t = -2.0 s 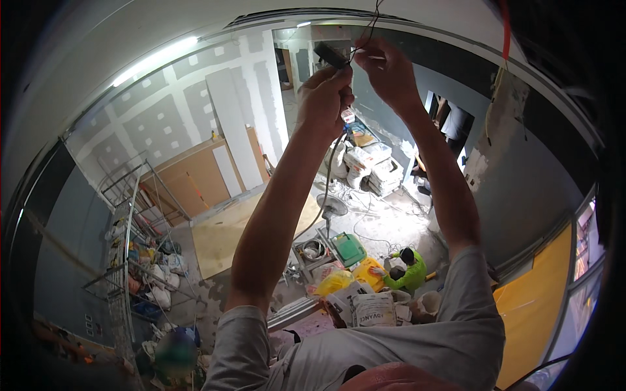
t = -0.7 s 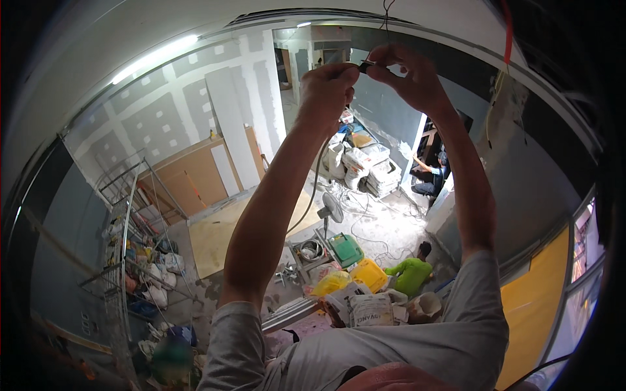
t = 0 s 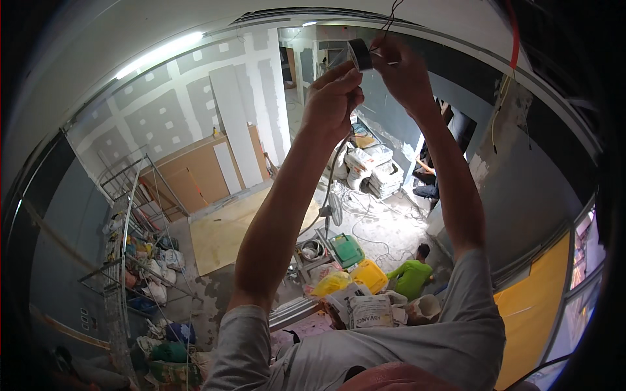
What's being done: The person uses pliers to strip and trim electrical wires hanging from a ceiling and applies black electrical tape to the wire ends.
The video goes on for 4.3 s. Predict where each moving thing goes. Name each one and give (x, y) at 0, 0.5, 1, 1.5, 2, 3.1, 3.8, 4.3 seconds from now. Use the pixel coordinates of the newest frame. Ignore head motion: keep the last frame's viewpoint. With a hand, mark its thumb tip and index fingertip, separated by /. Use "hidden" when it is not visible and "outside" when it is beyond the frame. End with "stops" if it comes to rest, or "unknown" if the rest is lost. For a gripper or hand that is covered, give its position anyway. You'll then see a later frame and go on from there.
roll of black electrical tape: (359, 55) (367, 69) (368, 76) (339, 58) (345, 62) hidden (327, 56) (345, 62)
grey electrical cable: (328, 186) (316, 188) (329, 186) (315, 192) (313, 184) hidden (305, 177) hidden
thin red and black wires: (388, 23) (387, 28) (388, 34) (383, 23) (386, 20) (388, 37) (386, 20) (389, 21)
left hand: (358, 72)/(361, 66) (353, 68)/(352, 64) (357, 70)/(361, 69) (349, 74)/(336, 63) (344, 71)/(346, 64) (363, 65)/(367, 71) (337, 72)/(323, 58) (349, 72)/(337, 58)
right hand: (366, 59)/(367, 48) (372, 67)/(370, 62) (379, 79)/(374, 72) (356, 68)/(349, 55) (350, 78)/(358, 50) (367, 80)/(367, 76) (357, 66)/(351, 53) (357, 72)/(362, 54)

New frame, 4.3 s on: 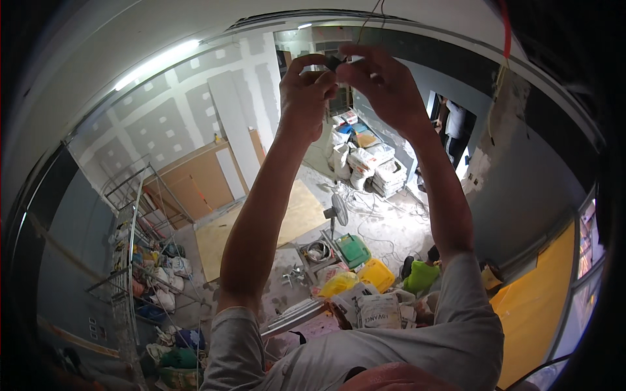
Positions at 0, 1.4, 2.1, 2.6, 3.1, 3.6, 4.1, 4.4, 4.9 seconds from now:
roll of black electrical tape: (334, 64) (354, 80) hidden hidden (386, 129) (381, 191) (378, 188) (381, 142) (370, 64)
grey electrical cable: hidden (295, 192) (296, 202) (294, 201) (295, 195) (299, 191) (288, 196) (300, 197) (322, 211)
thin red and black wires: (375, 20) (374, 36) (364, 43) (357, 44) (361, 33) (366, 34) (368, 14) (368, 11) (375, 28)
left hand: (338, 73)/(326, 60) (359, 72)/(354, 75) (359, 69)/(350, 73) (357, 62)/(351, 68) (361, 66)/(354, 73) (342, 68)/(349, 72) (338, 69)/(332, 57) (335, 70)/(344, 56) (348, 78)/(345, 68)
right hand: (344, 72)/(349, 54) (354, 81)/(356, 72) (352, 76)/(354, 71) (349, 66)/(353, 66) (382, 124)/(385, 127) (376, 188)/(376, 189) (376, 185)/(375, 182) (384, 139)/(387, 120) (370, 54)/(364, 54)

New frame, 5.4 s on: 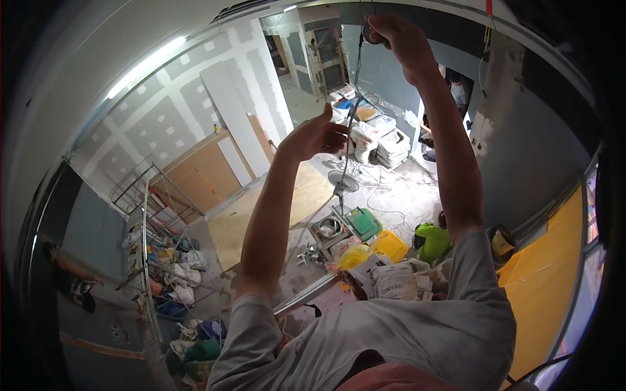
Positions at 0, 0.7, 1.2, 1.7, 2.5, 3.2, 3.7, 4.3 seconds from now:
roll of black electrical tape: (373, 33) (384, 34) (383, 36) (385, 31) (402, 38) (419, 35) (416, 37) (416, 40)
grey electrical cable: (344, 171) (341, 158) (306, 135) (302, 150) (320, 149) (325, 149) (334, 154) (337, 153)
thin red and black wires: (368, 8) (370, 1) outside outside outside outside stops
left hand: (328, 103)/(345, 133) (356, 87)/(370, 101) (296, 60)/(297, 52) (350, 36)/(353, 30) (390, 36)/(403, 9) (401, 31)/(402, 15) (395, 36)/(402, 17) (403, 29)/(404, 16)
right hand: (375, 21)/(368, 24) (381, 24)/(379, 24) (393, 21)/(383, 24) (389, 12)/(384, 27) (393, 17)/(391, 30) (411, 21)/(406, 30) (408, 27)/(403, 31) (411, 38)/(405, 36)

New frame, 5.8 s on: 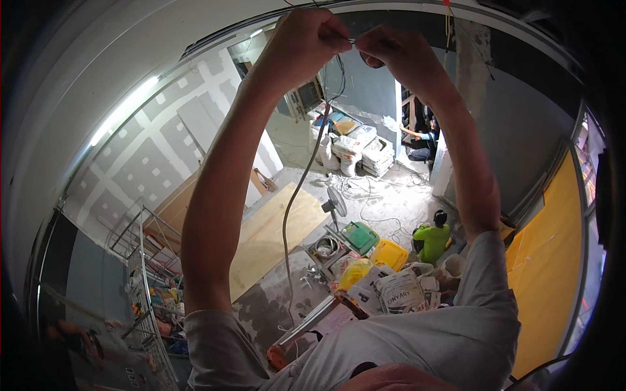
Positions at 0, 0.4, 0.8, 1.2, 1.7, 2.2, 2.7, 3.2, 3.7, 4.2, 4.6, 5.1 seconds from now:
roll of black electrical tape: (373, 55) (362, 60) (387, 16) (375, 15) (378, 13) (368, 53) (390, 6) (378, 8) (365, 53) (373, 9) (361, 55) (375, 10)
right hand: (362, 43)/(362, 48) (363, 43)/(361, 53) (375, 50)/(373, 30) (369, 50)/(364, 38) (372, 45)/(373, 32) (359, 35)/(366, 46) (375, 49)/(377, 30) (369, 43)/(365, 30) (360, 51)/(363, 52) (366, 44)/(359, 29) (353, 47)/(354, 47) (364, 48)/(355, 31)

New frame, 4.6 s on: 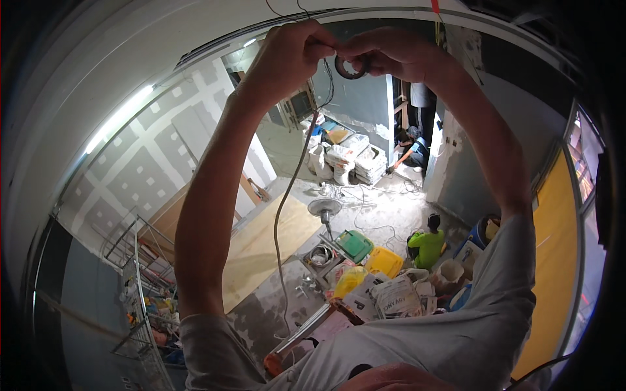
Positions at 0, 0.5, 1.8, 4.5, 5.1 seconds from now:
roll of black electrical tape: (351, 65) (365, 21) outside hidden hidden
grey electrical cable: (282, 207) (285, 209) (275, 221) (245, 214) (253, 225)
thin red and black wires: (289, 10) (290, 6) (282, 5) (257, 2) (270, 1)
left hand: (330, 49)/(330, 43) (336, 48)/(335, 43) (328, 53)/(325, 47) (276, 47)/(277, 43) (294, 48)/(292, 42)
right hand: (343, 57)/(344, 57) (354, 58)/(345, 42) outside (391, 321)/(391, 315) (382, 294)/(380, 287)

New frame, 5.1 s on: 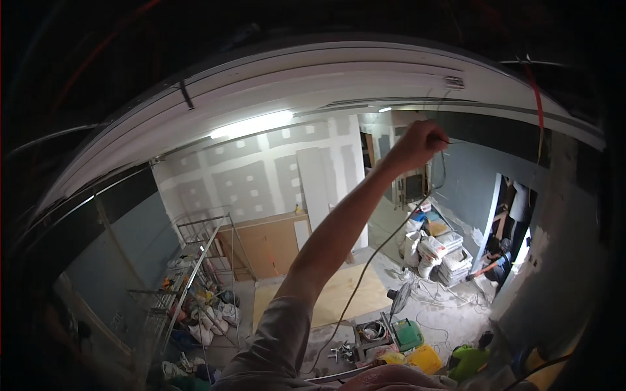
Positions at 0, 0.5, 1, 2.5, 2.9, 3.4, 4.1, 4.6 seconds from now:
grey electrical cable: (370, 260) (351, 265) (353, 264) (364, 245) (355, 262) (360, 258) (362, 255) (378, 250)
thin red and black wires: (434, 104) (413, 108) (422, 100) (419, 97) (424, 105) (425, 105) (423, 111) hidden
red-handled pliers: hidden hidden hidden hidden hidden hidden (486, 220) (470, 191)
left hand: (442, 145)/(441, 140) (449, 143)/(447, 138) (438, 142)/(436, 139) (430, 135)/(431, 132) (435, 146)/(435, 141) (436, 145)/(435, 140) (432, 148)/(433, 143) (441, 148)/(439, 147)
right hand: (421, 368)/(421, 363) (460, 215)/(450, 192) (386, 34)/(391, 31) (378, 43)/(372, 14) (526, 93)/(522, 69) (534, 63)/(525, 45) (474, 235)/(465, 222) (473, 211)/(471, 198)

